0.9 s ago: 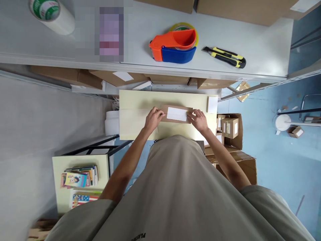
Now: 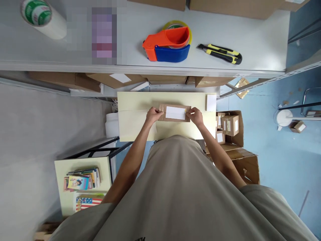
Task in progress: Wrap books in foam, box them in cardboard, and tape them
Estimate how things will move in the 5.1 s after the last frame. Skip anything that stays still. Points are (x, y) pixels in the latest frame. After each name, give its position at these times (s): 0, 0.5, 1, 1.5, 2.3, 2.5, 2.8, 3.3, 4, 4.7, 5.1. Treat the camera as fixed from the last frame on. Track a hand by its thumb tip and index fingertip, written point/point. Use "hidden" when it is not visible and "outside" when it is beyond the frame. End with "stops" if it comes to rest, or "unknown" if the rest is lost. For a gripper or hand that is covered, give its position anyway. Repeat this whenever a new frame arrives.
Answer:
small brown cardboard box: (175, 113) (175, 113) (174, 115) (166, 115) stops
orange and blue tape dispenser: (169, 44) (169, 44) (169, 44) (168, 42) (158, 119) (155, 125) (154, 132) (156, 132) (159, 119) (163, 119) (160, 122)
left hand: (162, 113)/(159, 112) (162, 115)/(159, 115) (160, 114)/(156, 112) (154, 74)/(154, 64) (156, 133)/(157, 133) (144, 132)/(148, 131) (134, 126)/(144, 125) (147, 123)/(152, 125) (154, 114)/(155, 116) (159, 115)/(159, 115) (168, 127)/(160, 113)
right hand: (188, 114)/(190, 113) (188, 114)/(189, 113) (186, 111)/(187, 110) (168, 60)/(170, 43) (152, 131)/(161, 123) (150, 135)/(160, 128) (152, 142)/(162, 134) (153, 136)/(170, 135) (156, 121)/(173, 124) (160, 122)/(176, 124) (156, 125)/(174, 126)

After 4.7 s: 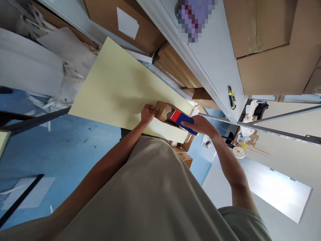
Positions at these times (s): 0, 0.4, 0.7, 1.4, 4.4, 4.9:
small brown cardboard box: (167, 112) (169, 114) (173, 116) (173, 117) (149, 115) (158, 115)
left hand: (158, 108)/(155, 107) (168, 126)/(165, 108) (173, 129)/(172, 107) (168, 121)/(169, 117) (155, 114)/(134, 100) (151, 110)/(144, 103)
right hand: (178, 122)/(190, 130) (176, 124)/(189, 130) (174, 128)/(186, 130) (182, 128)/(192, 129) unknown

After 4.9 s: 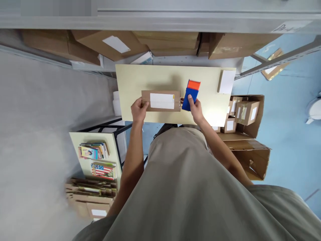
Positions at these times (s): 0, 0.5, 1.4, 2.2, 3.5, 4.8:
small brown cardboard box: (161, 101) (158, 89) (154, 90) (154, 90) (149, 86) (159, 91)
orange and blue tape dispenser: (191, 95) (178, 96) (189, 112) (200, 111) (196, 101) (197, 93)
left hand: (150, 99)/(145, 95) (146, 102)/(142, 100) (172, 116)/(173, 115) (164, 118)/(164, 119) (164, 94)/(161, 91) (164, 102)/(152, 95)
right hand: (172, 104)/(178, 110) (175, 97)/(177, 101) (185, 121)/(188, 114) (201, 117)/(204, 108) (192, 108)/(198, 102) (193, 99)/(196, 93)

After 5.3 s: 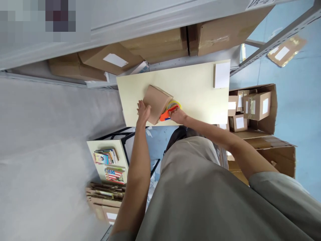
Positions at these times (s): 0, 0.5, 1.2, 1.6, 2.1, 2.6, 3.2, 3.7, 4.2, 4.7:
small brown cardboard box: (157, 103) (153, 106) (153, 110) (154, 111) (155, 110) (151, 108) (150, 115) (150, 115) (150, 109) (162, 104)
orange and blue tape dispenser: (170, 112) (178, 120) (183, 108) (182, 113) (183, 93) (170, 73) outside outside outside outside
left hand: (152, 105)/(142, 97) (165, 103)/(149, 93) (168, 115)/(161, 99) (171, 116)/(168, 108) (170, 118)/(170, 108) (169, 119)/(170, 110) (123, 42)/outside (143, 81)/(136, 68) (143, 85)/(143, 96) (151, 105)/(153, 109)
right hand: (173, 115)/(170, 112) (180, 124)/(179, 122) (183, 115)/(183, 109) (185, 116)/(182, 113) (182, 101)/(185, 94) unknown

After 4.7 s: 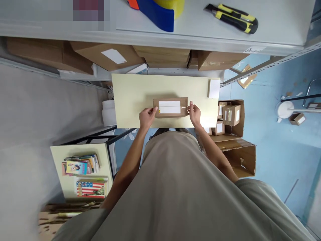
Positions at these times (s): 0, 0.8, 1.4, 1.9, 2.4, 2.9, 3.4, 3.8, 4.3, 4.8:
small brown cardboard box: (170, 107) (176, 97) stops
white adhesive label: (214, 88) (214, 88) (214, 88) (214, 88) (214, 88) (216, 86) (216, 82) (215, 82) (216, 80) (221, 71)
left hand: (156, 107)/(156, 111) (162, 110)/(161, 107) (167, 103)/(172, 95) (189, 102)/(193, 98) (197, 104)/(201, 102) (206, 101)/(209, 95) (210, 93)/(210, 87) (210, 93)/(210, 86) (212, 96)/(210, 87) (212, 97)/(210, 87)
right hand: (188, 101)/(185, 109) (189, 110)/(190, 103) (207, 95)/(210, 84) (203, 92)/(206, 79) (209, 98)/(208, 86) (221, 77)/(218, 79) (219, 68)/(217, 68) (221, 66)/(218, 68) (223, 67)/(223, 63) (231, 62)/(226, 65)

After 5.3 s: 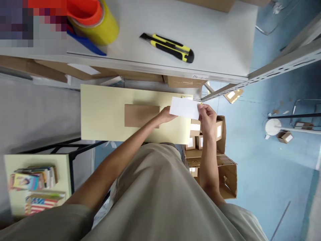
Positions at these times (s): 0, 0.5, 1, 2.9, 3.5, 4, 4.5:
white adhesive label: (185, 108) (150, 124) (86, 134) (64, 130) (105, 125) (123, 126) (129, 129)
left hand: (178, 116)/(179, 113) (135, 138)/(137, 139) (84, 144)/(90, 143) unknown
right hand: (198, 104)/(197, 108) (160, 114)/(165, 118) (92, 136)/(95, 134) (72, 140)/(71, 142) (99, 138)/(100, 136) (142, 128)/(145, 129) (143, 129)/(145, 130)

